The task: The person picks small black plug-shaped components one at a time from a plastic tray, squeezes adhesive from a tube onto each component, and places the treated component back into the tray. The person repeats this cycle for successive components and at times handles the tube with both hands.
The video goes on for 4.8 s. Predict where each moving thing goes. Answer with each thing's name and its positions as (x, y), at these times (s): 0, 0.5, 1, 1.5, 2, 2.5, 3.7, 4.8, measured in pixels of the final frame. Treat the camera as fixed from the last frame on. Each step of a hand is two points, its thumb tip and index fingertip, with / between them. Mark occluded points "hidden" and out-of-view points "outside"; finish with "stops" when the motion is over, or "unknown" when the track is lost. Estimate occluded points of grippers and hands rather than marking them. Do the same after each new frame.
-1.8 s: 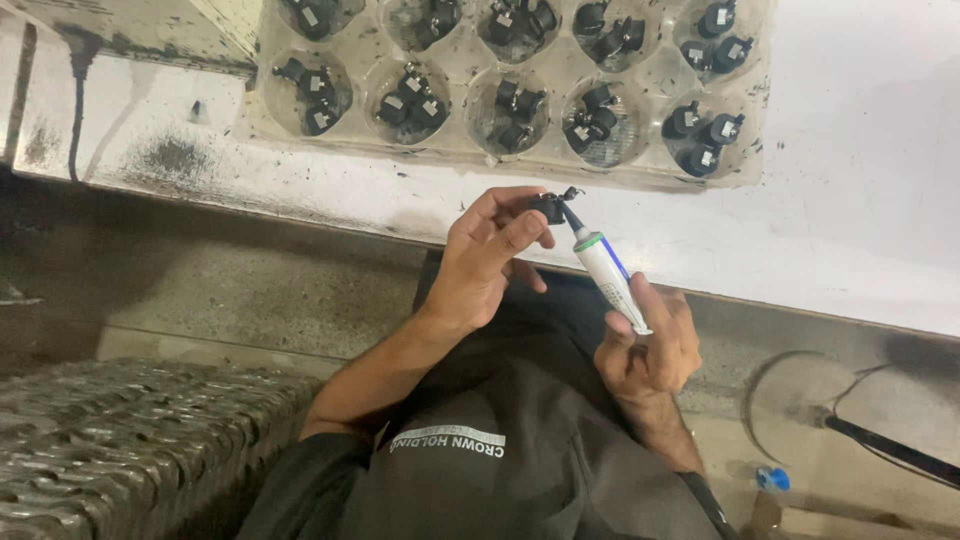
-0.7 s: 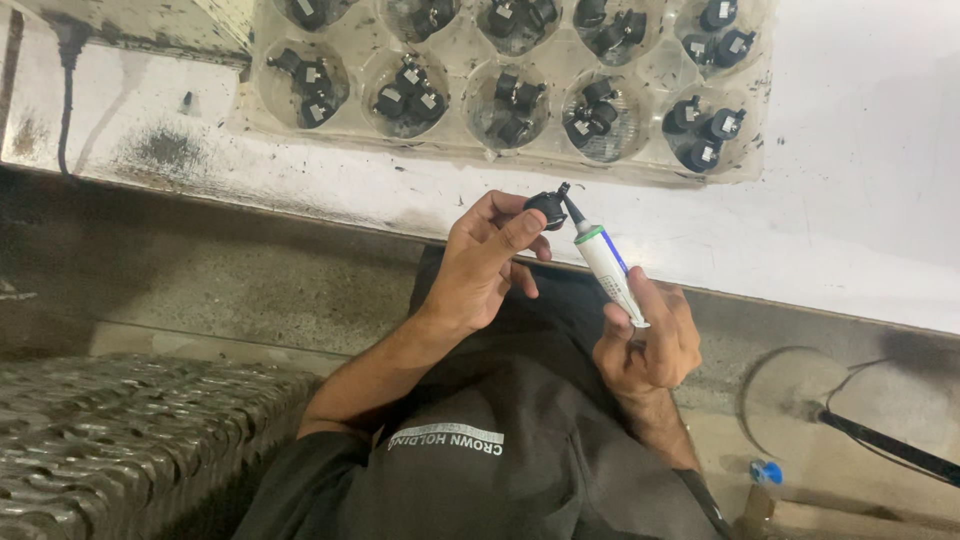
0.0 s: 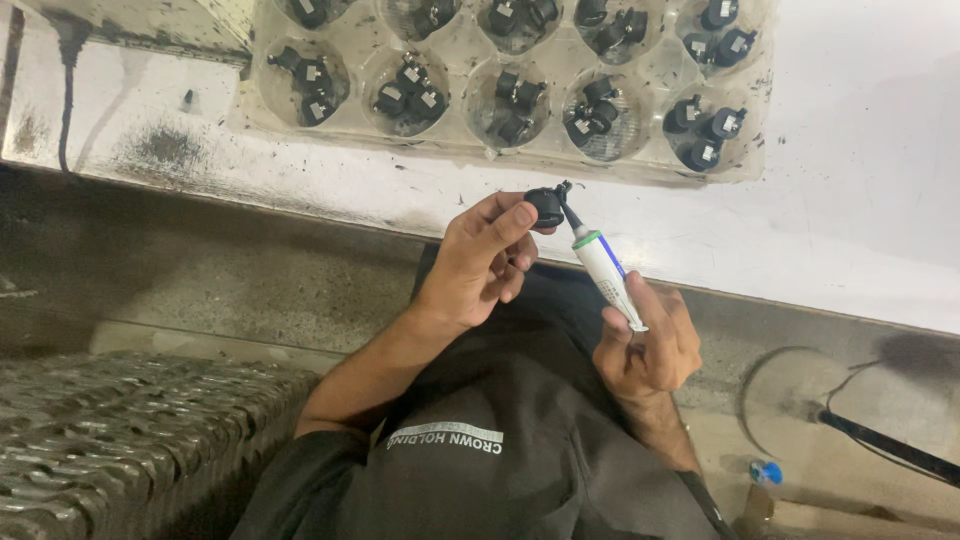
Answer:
white adhesive tube: (605, 268) (663, 265) (716, 272) (725, 274) (724, 274) (757, 267) (705, 258) (673, 267)
black plug-shaped component: (545, 207) (625, 169) outside outside outside outside outside hidden
black plug-shaped component: hidden hidden hidden hidden hidden outside hidden (612, 176)
left hand: (521, 209)/(532, 210) (560, 169)/(570, 182) outside outside outside outside (642, 335)/(664, 307) (595, 202)/(606, 152)
right hand: (611, 302)/(638, 277) (667, 295)/(693, 269) (731, 305)/(750, 278) (736, 308)/(762, 280) (728, 308)/(758, 282) (768, 312)/(782, 270) (709, 301)/(738, 267) (670, 301)/(711, 277)

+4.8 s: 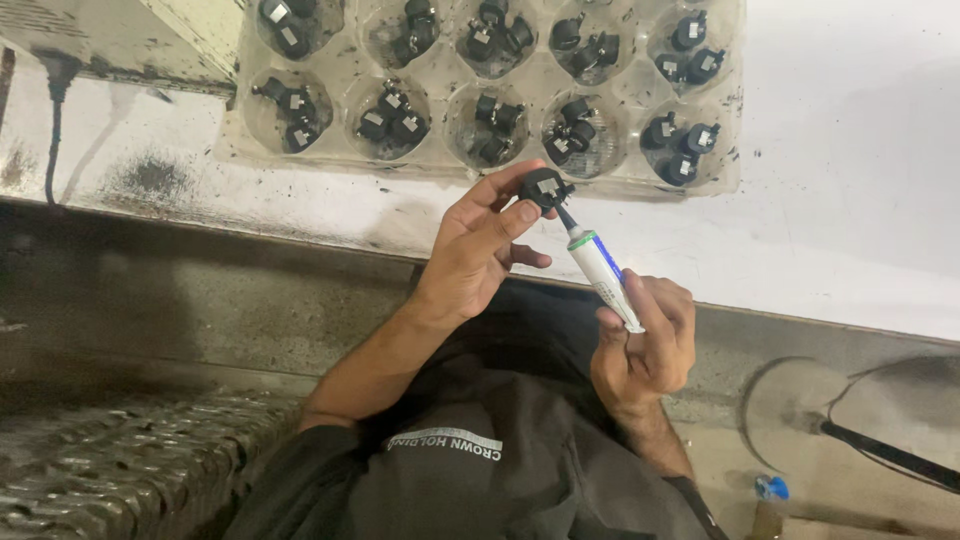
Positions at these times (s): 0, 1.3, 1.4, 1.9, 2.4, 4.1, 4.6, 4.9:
white adhesive tube: (600, 270) (616, 271) (611, 268) (609, 267) (607, 270) (707, 274) (748, 278) (789, 266)
black plug-shaped component: (543, 187) (548, 210) (548, 211) (546, 216) (546, 218) hidden hidden hidden
black plug-shaped component: outside outside outside outside outside outside (613, 49) (618, 93)
left hand: (526, 211)/(539, 166) (531, 216)/(535, 214) stops
right hand: (600, 301)/(632, 278) (616, 299)/(644, 284) (612, 298)/(640, 280) (608, 297)/(635, 282) (607, 298)/(633, 281) (711, 306)/(738, 288) (750, 314)/(776, 293) (806, 308)/(810, 273)

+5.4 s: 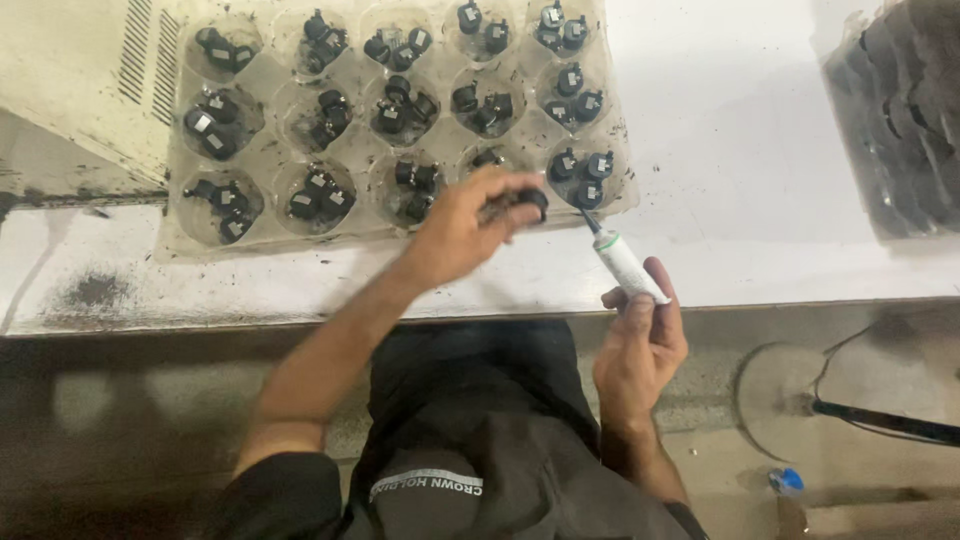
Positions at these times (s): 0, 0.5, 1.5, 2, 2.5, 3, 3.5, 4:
white adhesive tube: (626, 264) (573, 275) (529, 303) stops
black plug-shaped component: (528, 204) (526, 341) (448, 244) (448, 248) (447, 251) (457, 262) stops
left hand: (527, 214)/(532, 184) (550, 364)/(558, 329) (452, 267)/(451, 225) (452, 272)/(451, 228) (447, 269)/(453, 236) (450, 266)/(457, 263) stops
right hand: (646, 300)/(653, 263) (590, 315)/(609, 275) (547, 329)/(554, 309) stops

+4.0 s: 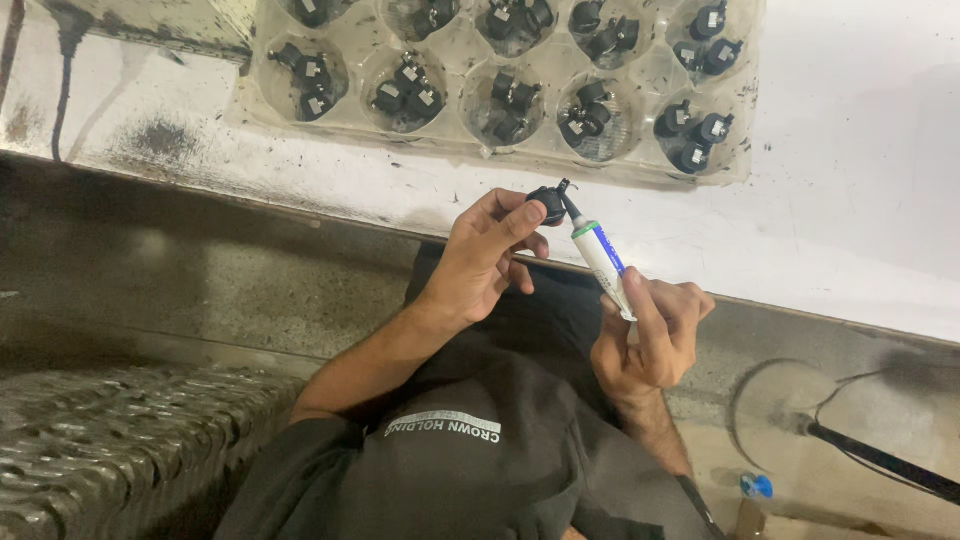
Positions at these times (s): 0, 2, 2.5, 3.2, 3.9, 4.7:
white adhesive tube: (603, 261) (708, 265) (771, 256) (711, 275) (643, 249) (601, 257)
black plug-shaped component: (546, 206) hidden outside outside outside hidden
black plug-shaped component: (624, 33) (624, 33) hidden hidden (535, 168) (540, 174)
left hand: (530, 209)/(532, 209) outside (608, 40)/(616, 32) (660, 335)/(690, 302) (527, 195)/(533, 148) (532, 203)/(534, 153)
right hand: (609, 296)/(632, 275) (712, 301)/(739, 280) (781, 292)/(795, 259) (706, 315)/(742, 286) (652, 284)/(681, 255) (600, 283)/(628, 267)

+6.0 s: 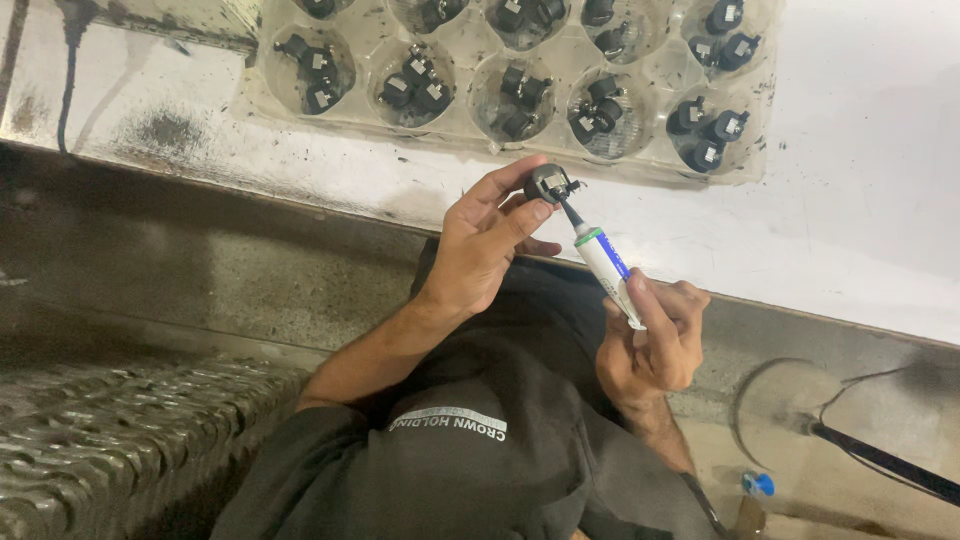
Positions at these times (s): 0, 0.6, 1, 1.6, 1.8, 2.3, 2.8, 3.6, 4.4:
white adhesive tube: (607, 268) (626, 276) (620, 268) (616, 267) (613, 266) (612, 269) (653, 251) (722, 256) (737, 240)
black plug-shaped component: (547, 185) (561, 210) (560, 214) (558, 212) (556, 210) (554, 208) (601, 80) (640, 34) (640, 34)
left hand: (537, 211)/(541, 162) (546, 218)/(547, 204) (546, 223)/(545, 210) (544, 219)/(546, 209) (544, 218)/(544, 208) (536, 210)/(546, 217) (603, 96)/(599, 64) (577, 21)/(610, 11) unknown
right hand: (612, 293)/(634, 280) (628, 297)/(651, 288) (621, 296)/(645, 286) (618, 292)/(642, 282) (617, 292)/(640, 282) (618, 295)/(639, 283) (655, 280)/(680, 261) (725, 294)/(749, 266) (763, 275)/(755, 239)

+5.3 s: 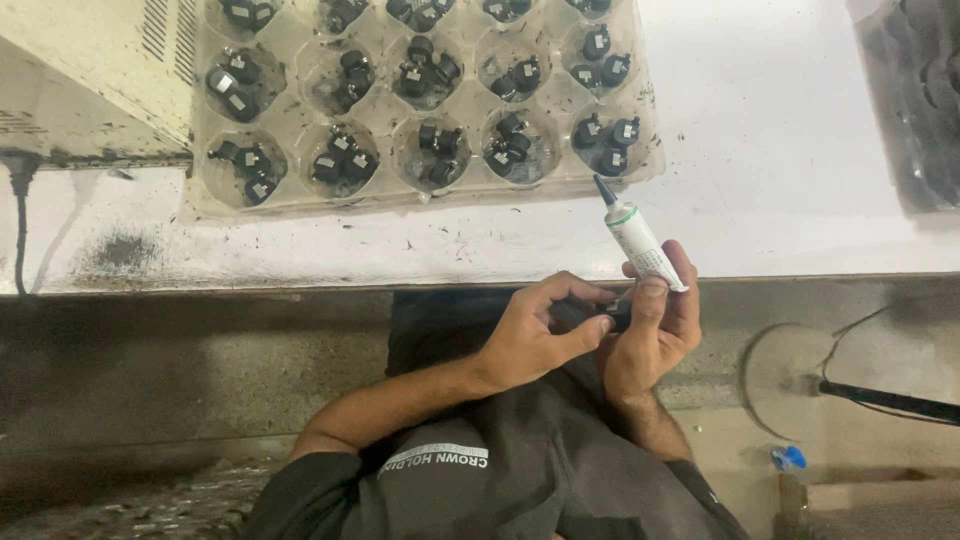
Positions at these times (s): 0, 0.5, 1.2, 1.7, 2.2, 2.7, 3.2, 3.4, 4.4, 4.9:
white adhesive tube: (641, 243) (628, 238) (630, 236) (573, 267) (555, 269) (553, 277) (577, 269) (616, 249) (564, 273) (563, 274)
black plug-shaped component: (612, 314) (608, 320) (551, 266) (468, 204) (467, 207) (465, 212) (481, 226) (476, 222) (488, 231) (489, 233)
left hand: (603, 329)/(605, 303) (599, 340)/(606, 302) (553, 290)/(553, 254) (468, 227)/(466, 184) (468, 231)/(472, 187) (467, 236)/(468, 192) (475, 239)/(484, 224) (470, 240)/(477, 216) (483, 247)/(494, 223) (484, 248)/(495, 225)
right hand: (658, 283)/(673, 245) (649, 276)/(657, 239) (649, 275)/(662, 235) (590, 297)/(606, 270) (569, 293)/(583, 274) (570, 301)/(580, 286) (590, 302)/(607, 279) (639, 287)/(651, 251) (574, 295)/(595, 280) (575, 296)/(594, 282)

